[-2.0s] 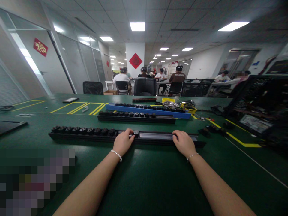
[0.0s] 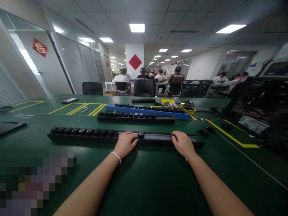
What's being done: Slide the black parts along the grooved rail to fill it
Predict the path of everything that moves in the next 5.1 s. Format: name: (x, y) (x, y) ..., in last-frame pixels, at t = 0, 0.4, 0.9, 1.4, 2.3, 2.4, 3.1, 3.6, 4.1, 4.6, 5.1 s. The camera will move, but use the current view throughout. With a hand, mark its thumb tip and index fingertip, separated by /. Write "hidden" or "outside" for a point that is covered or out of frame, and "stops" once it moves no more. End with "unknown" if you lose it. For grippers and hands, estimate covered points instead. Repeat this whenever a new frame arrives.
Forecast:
black plastic socket module: (141, 134) (142, 134) (144, 135) (145, 134) (148, 135) (148, 135) (151, 135) (153, 134) (156, 135) (158, 135) (160, 136)
right hand: (174, 137)/(171, 135) (163, 139)/(160, 137) (153, 146)/(148, 138) (153, 146)/(147, 139) (155, 146)/(150, 139) (155, 146)/(150, 139) (156, 144)/(153, 140) (156, 141)/(155, 140) (158, 139)/(158, 141) (158, 136)/(161, 138) (158, 136)/(159, 134)

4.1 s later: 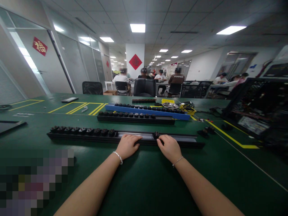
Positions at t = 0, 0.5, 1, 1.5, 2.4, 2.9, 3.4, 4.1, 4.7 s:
black plastic socket module: (156, 135) (159, 135) (160, 136) (161, 136) (165, 136) (170, 136) (174, 136) (180, 137) (183, 136)
right hand: (159, 139)/(159, 141) (159, 136)/(161, 138) (158, 136)/(159, 134) (159, 136)/(160, 134) (165, 137)/(166, 132) (169, 137)/(170, 133) (172, 137)/(174, 133) (177, 137)/(180, 133) (180, 137)/(183, 132)

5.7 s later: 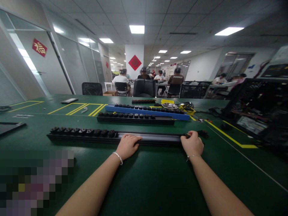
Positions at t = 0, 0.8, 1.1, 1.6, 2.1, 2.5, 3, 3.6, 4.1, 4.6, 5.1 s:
black plastic socket module: (188, 136) (194, 136) (197, 136) (203, 137) (215, 141) (215, 141) (214, 144) stops
black plastic socket module: (112, 133) (112, 133) (112, 133) (112, 133) (112, 133) (112, 133) (112, 133) (112, 133) (113, 133) (117, 133) (121, 133)
left hand: (138, 145)/(142, 139) (138, 144)/(142, 138) (138, 145)/(142, 139) (138, 145)/(142, 138) (138, 145)/(142, 138) (137, 142)/(140, 137) (119, 133)/(118, 128) (115, 133)/(117, 126) (115, 133)/(117, 127) (119, 134)/(119, 127) (122, 134)/(122, 128)
right hand: (185, 136)/(189, 133) (191, 136)/(195, 134) (193, 136)/(199, 134) (199, 138)/(204, 136) (212, 142)/(217, 139) (212, 142)/(217, 138) (173, 136)/(170, 134) stops

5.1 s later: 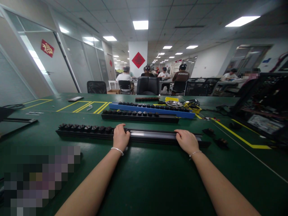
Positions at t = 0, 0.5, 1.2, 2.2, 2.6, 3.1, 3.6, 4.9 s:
black plastic socket module: (125, 130) (127, 131) (130, 132) (134, 134) (135, 135) (136, 136) (139, 137) (146, 137)
left hand: (126, 131)/(125, 125) (128, 132)/(126, 127) (132, 132)/(128, 131) (135, 135)/(130, 135) (137, 137)/(131, 136) (138, 138)/(133, 137) (142, 139)/(136, 139) (145, 141)/(144, 137)
right hand: (178, 133)/(175, 132) (178, 134)/(175, 132) (179, 134)/(175, 132) (182, 134)/(180, 137) (184, 135)/(182, 139) stops

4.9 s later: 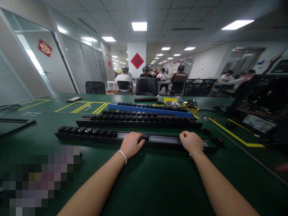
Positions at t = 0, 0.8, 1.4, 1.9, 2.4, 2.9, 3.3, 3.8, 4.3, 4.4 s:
black plastic socket module: (145, 137) (150, 137) (153, 137) (155, 137) (157, 137) (162, 136) (166, 134) (175, 134) (185, 133) (186, 133)
left hand: (144, 140)/(143, 137) (146, 144)/(148, 136) (146, 146)/(149, 136) (146, 146)/(149, 135) (146, 146)/(148, 137) (147, 144)/(147, 137) (146, 143)/(145, 139) (143, 142)/(143, 137) stops
right hand: (183, 134)/(181, 137) (184, 133)/(182, 136) (151, 139)/(153, 133) (154, 138)/(154, 134) (156, 138)/(157, 134) (160, 136)/(160, 132) (165, 136)/(165, 132) (174, 135)/(174, 131) (183, 134)/(184, 131) (184, 134)/(185, 131)

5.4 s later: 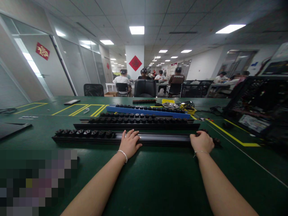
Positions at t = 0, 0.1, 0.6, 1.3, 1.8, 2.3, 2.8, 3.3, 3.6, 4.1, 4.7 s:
black plastic socket module: (197, 135) (198, 135) (201, 135) (205, 135) (214, 136) (231, 142) (221, 139) (218, 136) (220, 137) stops
right hand: (194, 135)/(196, 133) (194, 134)/(197, 133) (197, 135)/(200, 133) (201, 135)/(205, 133) (210, 136)/(214, 134) (226, 141)/(230, 140) (213, 140)/(220, 134) (214, 135)/(219, 133) (217, 132)/(222, 128) (170, 136)/(166, 132) (172, 136)/(168, 132)

